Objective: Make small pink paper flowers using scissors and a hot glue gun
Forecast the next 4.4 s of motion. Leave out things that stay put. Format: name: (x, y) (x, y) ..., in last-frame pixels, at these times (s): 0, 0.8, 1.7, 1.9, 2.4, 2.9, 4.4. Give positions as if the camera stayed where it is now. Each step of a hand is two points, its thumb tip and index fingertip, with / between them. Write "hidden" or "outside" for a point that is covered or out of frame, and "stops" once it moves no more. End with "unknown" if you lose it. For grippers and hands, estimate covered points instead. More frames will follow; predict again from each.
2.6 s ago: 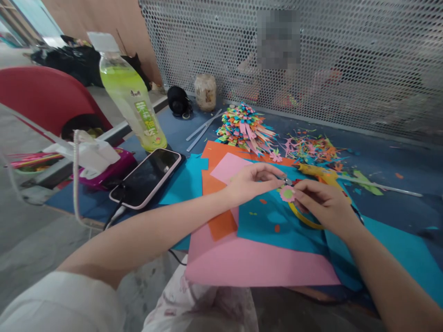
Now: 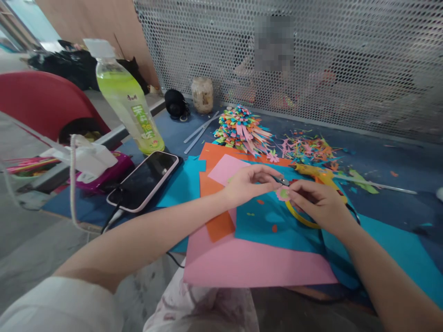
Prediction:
small pink paper flower with green center: (283, 194) (284, 186) (277, 194) (277, 194) (272, 199) (275, 196) (262, 199)
left hand: (284, 186)/(280, 178) (271, 183)/(275, 168) (261, 184)/(272, 169) (261, 183)/(272, 168) (267, 180)/(273, 174) (265, 180)/(273, 173) (265, 187)/(274, 178)
right hand: (283, 192)/(288, 201) (285, 186)/(285, 194) (281, 194)/(278, 197) (282, 195)/(278, 197) (282, 198)/(274, 201) (285, 195)/(275, 197) (276, 206)/(261, 203)

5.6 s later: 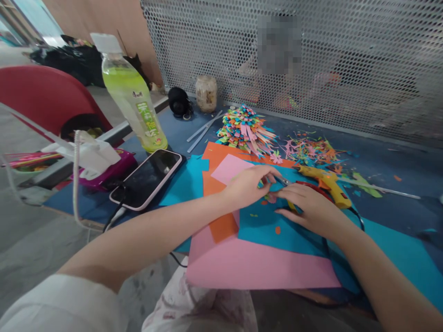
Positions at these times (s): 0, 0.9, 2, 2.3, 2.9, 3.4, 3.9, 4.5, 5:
small pink paper flower with green center: (271, 197) (269, 200) (268, 202) (268, 202) (266, 201) (267, 199) (272, 191) (279, 191) (281, 193)
left hand: (264, 186)/(280, 180) (262, 189)/(276, 184) (261, 189)/(275, 185) (263, 187)/(275, 184) (260, 183)/(272, 179) (257, 187)/(274, 185) (261, 194)/(272, 186) (273, 188)/(281, 179) (280, 188)/(284, 179)
right hand: (274, 209)/(270, 200) (275, 205)/(268, 197) (273, 207)/(264, 199) (272, 209)/(265, 199) (269, 204)/(265, 197) (272, 202)/(270, 199) (281, 194)/(274, 192) (285, 190)/(277, 182) (284, 189)/(281, 191)

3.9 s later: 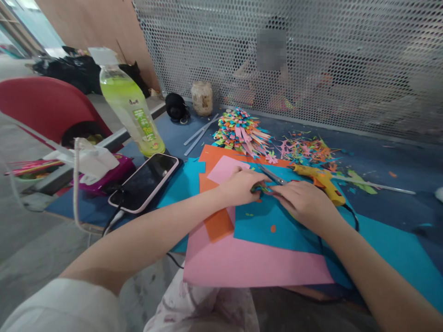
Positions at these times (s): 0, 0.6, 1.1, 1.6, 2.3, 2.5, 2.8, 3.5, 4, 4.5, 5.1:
small pink paper flower with green center: (267, 191) (273, 191) (275, 192) (276, 191) (278, 186) (278, 186) (278, 188) (277, 192) (276, 189) (293, 177) (291, 177)
left hand: (257, 194)/(267, 185) (267, 187)/(275, 178) (273, 188)/(278, 178) (268, 178)/(281, 178) (269, 180)/(282, 167) (270, 182)/(280, 166) (274, 189)/(281, 167) (273, 193)/(286, 170) (272, 194)/(283, 173) (272, 196)/(281, 183) (279, 197)/(274, 197)
right hand: (275, 193)/(269, 191) (279, 189)/(272, 182) (277, 189)/(276, 190) (276, 189)/(279, 192) (278, 187)/(284, 197) (279, 186)/(284, 197) (279, 188)/(284, 196) (277, 191)/(281, 198) (278, 190)/(281, 196) (294, 177)/(294, 183) (292, 177)/(293, 184)

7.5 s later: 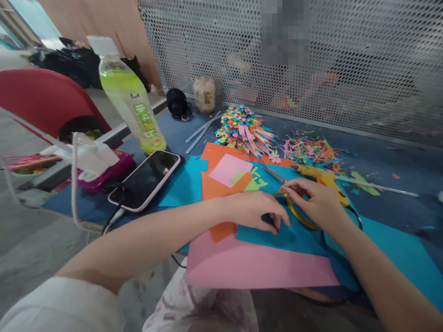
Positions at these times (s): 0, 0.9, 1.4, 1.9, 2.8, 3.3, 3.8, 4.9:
small pink paper flower with green center: (284, 187) (279, 199) (280, 200) (284, 198) (285, 196) (282, 198) (279, 200) (279, 200)
left hand: (277, 234)/(286, 231) (278, 235)/(285, 231) (278, 235)/(285, 230) (283, 202)/(291, 203) (286, 193)/(291, 190) (287, 240)/(294, 215) (277, 235)/(291, 232) (276, 232)/(279, 228)
right hand: (285, 189)/(282, 192) (282, 195)/(277, 199) (281, 196)/(276, 200) (284, 198)/(278, 199) (282, 198)/(282, 205) (400, 217)/(372, 233) unknown

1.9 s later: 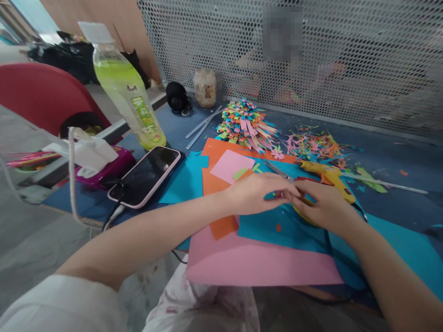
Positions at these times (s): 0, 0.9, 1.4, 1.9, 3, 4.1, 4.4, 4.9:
scissors with red and yellow handles: (298, 186) (298, 186) (298, 186) (298, 186) (298, 186) (297, 187) (296, 183) (301, 174)
left hand: (287, 199)/(295, 200) (290, 190)/(296, 186) (291, 238)/(298, 212) (280, 232)/(294, 230) (279, 229)/(282, 225) (276, 234)/(298, 229) (281, 221)/(297, 231) (283, 248)/(304, 245)
right hand: (288, 195)/(282, 196) (286, 195)/(285, 202) (419, 217)/(382, 232) unknown

